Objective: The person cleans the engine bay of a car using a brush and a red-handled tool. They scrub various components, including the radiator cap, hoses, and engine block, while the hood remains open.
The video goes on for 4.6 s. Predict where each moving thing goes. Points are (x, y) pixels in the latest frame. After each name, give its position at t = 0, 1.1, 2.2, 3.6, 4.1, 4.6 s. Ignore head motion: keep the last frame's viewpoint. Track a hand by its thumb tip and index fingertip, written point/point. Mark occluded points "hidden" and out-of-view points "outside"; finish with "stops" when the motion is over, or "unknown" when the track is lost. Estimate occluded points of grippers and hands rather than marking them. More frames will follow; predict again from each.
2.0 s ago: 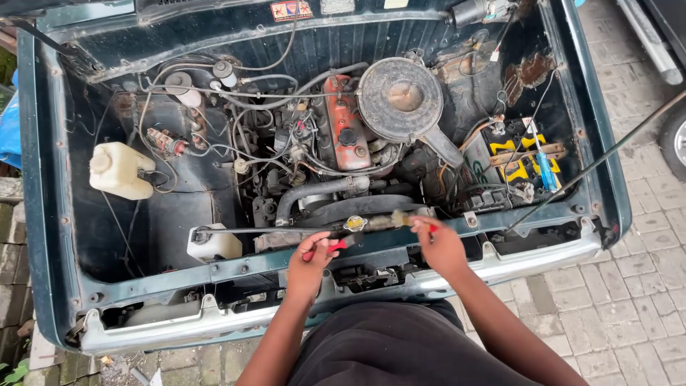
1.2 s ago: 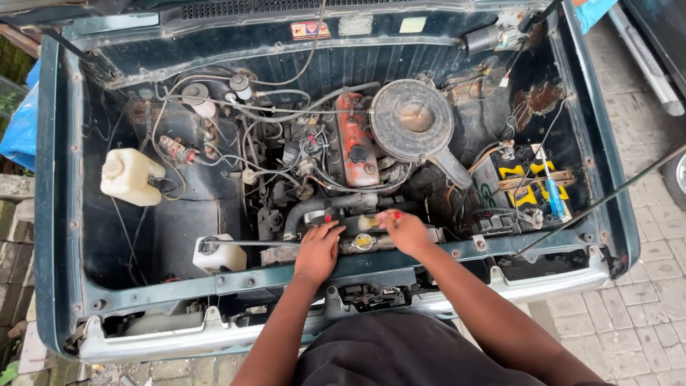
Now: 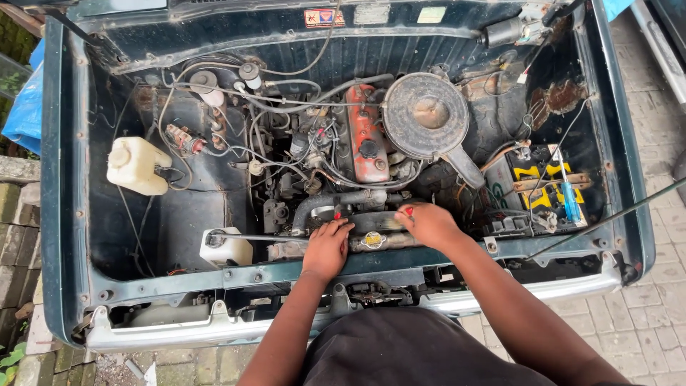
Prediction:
red-handled paintbrush with pale bristles: (404, 214) (403, 227) (403, 220) (388, 205) (380, 209) (385, 203)
red-handled tool with dark metal head: (337, 223) (337, 228) (338, 243) (326, 241) stops
left hand: (344, 239)/(353, 227) (343, 240)/(352, 228) (347, 242)/(348, 227) (332, 236)/(334, 227) stops
right hand: (399, 215)/(409, 225) (399, 227)/(415, 242) (402, 218)/(399, 233) (388, 205)/(382, 205) (378, 212)/(377, 210) (380, 205)/(378, 209)

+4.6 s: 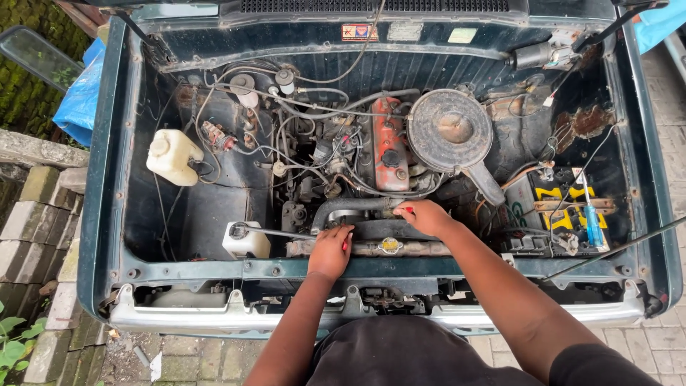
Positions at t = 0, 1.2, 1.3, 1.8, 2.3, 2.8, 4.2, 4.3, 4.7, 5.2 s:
red-handled paintbrush with pale bristles: (405, 209) (444, 162) (448, 159) (436, 153) (438, 143) (452, 134) (419, 202) (437, 192) (419, 192) (430, 211)
red-handled tool with dark metal head: (346, 239) (345, 240) (345, 239) (344, 241) (344, 242) (345, 242) (372, 228) stops
left hand: (351, 236)/(354, 227) (350, 235)/(353, 228) (350, 235)/(353, 228) (350, 235)/(353, 229) (350, 236)/(353, 229) (349, 238)/(353, 230) (377, 228)/(381, 219) stops
right hand: (400, 209)/(398, 215) (443, 164)/(437, 163) (448, 163)/(441, 163) (447, 150)/(430, 152) (452, 140)/(431, 141) (455, 132)/(442, 131) (429, 199)/(416, 200) (438, 189)/(430, 187) (418, 192)/(411, 201) (434, 212)/(429, 215)

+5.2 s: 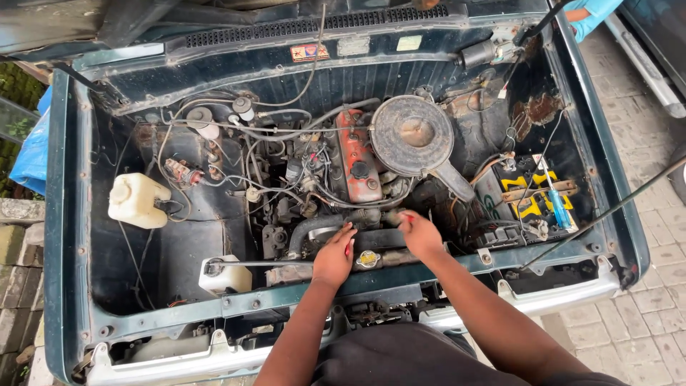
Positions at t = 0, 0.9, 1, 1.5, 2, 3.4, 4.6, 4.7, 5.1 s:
red-handled paintbrush with pale bristles: (402, 218) (438, 239) (430, 244) (412, 239) (437, 235) (335, 215) (352, 240) (362, 238) (403, 252)
red-handled tool with dark metal head: (348, 244) (348, 243) (348, 242) (348, 243) (348, 243) (296, 253) stops
left hand: (351, 243)/(355, 233) (352, 242)/(356, 231) (352, 242)/(356, 231) (352, 241)/(355, 230) (351, 241)/(355, 231) (298, 247)/(298, 245) (303, 247)/(298, 244) stops
right hand: (405, 218)/(402, 221) (442, 241)/(432, 239) (439, 242)/(427, 242) (427, 231)/(412, 237) (435, 231)/(444, 246) (338, 217)/(335, 214) (349, 235)/(354, 243) (361, 236)/(374, 244) (412, 244)/(405, 246)

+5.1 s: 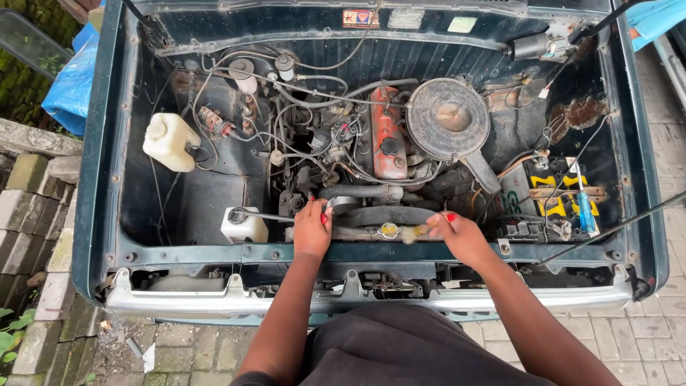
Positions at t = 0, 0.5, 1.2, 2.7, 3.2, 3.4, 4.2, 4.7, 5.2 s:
red-handled paintbrush with pale bristles: (429, 226) (435, 224) (466, 227) (407, 229) (404, 231) (404, 232) (415, 219) (417, 223) (417, 233)
red-handled tool with dark metal head: (322, 213) (323, 214) (325, 216) (343, 212) stops
left hand: (329, 209)/(324, 205) (331, 211)/(325, 207) (333, 212)/(327, 208) (363, 226)/(359, 218) stops
right hand: (440, 218)/(431, 221) (444, 223)/(434, 219) (468, 225)/(464, 226) (390, 240)/(396, 222) (386, 240)/(393, 222) (388, 240)/(392, 223) (383, 242)/(399, 229) (380, 243)/(397, 228) (395, 239)/(404, 230)

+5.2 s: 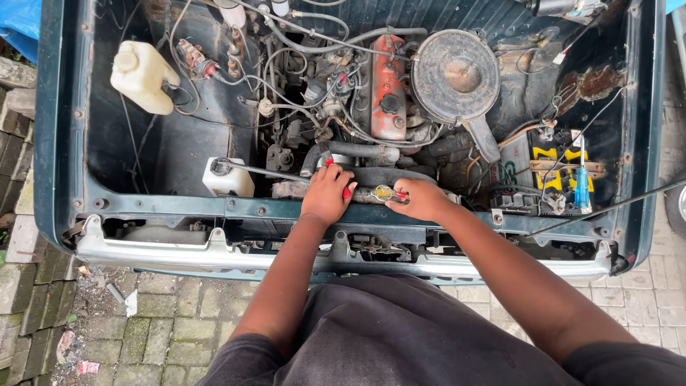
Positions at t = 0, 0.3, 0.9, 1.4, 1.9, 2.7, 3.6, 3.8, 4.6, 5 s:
red-handled paintbrush with pale bristles: (412, 197) (406, 190) (406, 191) (419, 195) (414, 188) (406, 188) (405, 189) (409, 193) (409, 183) (415, 183)
red-handled tool with dark metal head: (334, 172) (335, 172) (335, 172) (334, 172) (335, 172) (346, 176) (356, 180) stops
left hand: (355, 186)/(351, 177) (355, 185)/(351, 177) (355, 187)/(351, 178) (354, 186)/(350, 178) (355, 186)/(351, 179) (371, 205)/(367, 185) (378, 205)/(375, 187) (378, 206)/(372, 189) (380, 203)/(371, 192) (379, 203)/(381, 185)
right hand: (388, 202)/(398, 194) (375, 190)/(393, 195) (381, 194)/(395, 201) (380, 203)/(382, 184) (381, 205)/(381, 185) (374, 198)/(400, 204) (375, 196)/(392, 198) (381, 194)/(396, 201) (384, 190)/(400, 203) (389, 193)/(400, 198)

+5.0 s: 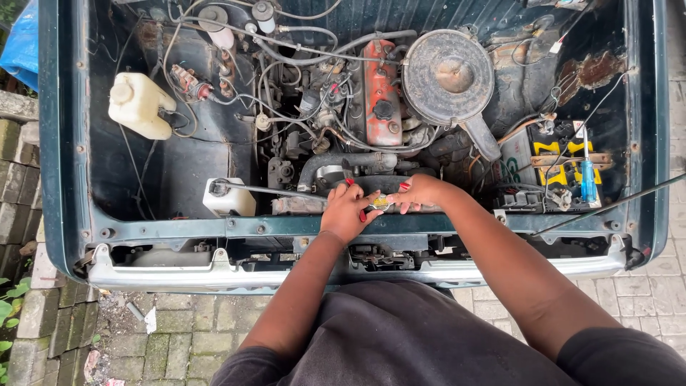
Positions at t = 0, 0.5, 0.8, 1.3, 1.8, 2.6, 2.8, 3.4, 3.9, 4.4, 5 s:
red-handled paintbrush with pale bristles: (413, 190) (431, 213) (444, 208) (432, 193) (427, 202) (428, 215) (427, 216) (444, 205) (419, 217) (403, 215) (346, 216)
red-handled tool with dark metal head: (354, 191) (353, 190) (353, 190) (353, 189) (353, 192) (349, 213) (341, 206) (338, 207) (319, 208) (290, 210) (263, 209)
left hand: (378, 213)/(378, 194) (379, 213)/(375, 192) (378, 214)/(374, 192) (379, 211)/(372, 196) (378, 213)/(371, 197) (343, 202)/(349, 204) (333, 197)/(342, 198) (326, 198)/(339, 198) (311, 199)/(318, 198) (281, 202)/(290, 198) (256, 204)/(264, 197)
right hand: (387, 202)/(399, 206) (415, 189)/(405, 193) (455, 178)/(438, 200) (443, 188)/(435, 191) (442, 194)/(428, 199) (441, 206)/(426, 212) (440, 207)/(426, 214) (462, 206)/(443, 202) (432, 210)/(415, 212) (409, 212)/(401, 211) (341, 220)/(339, 217)

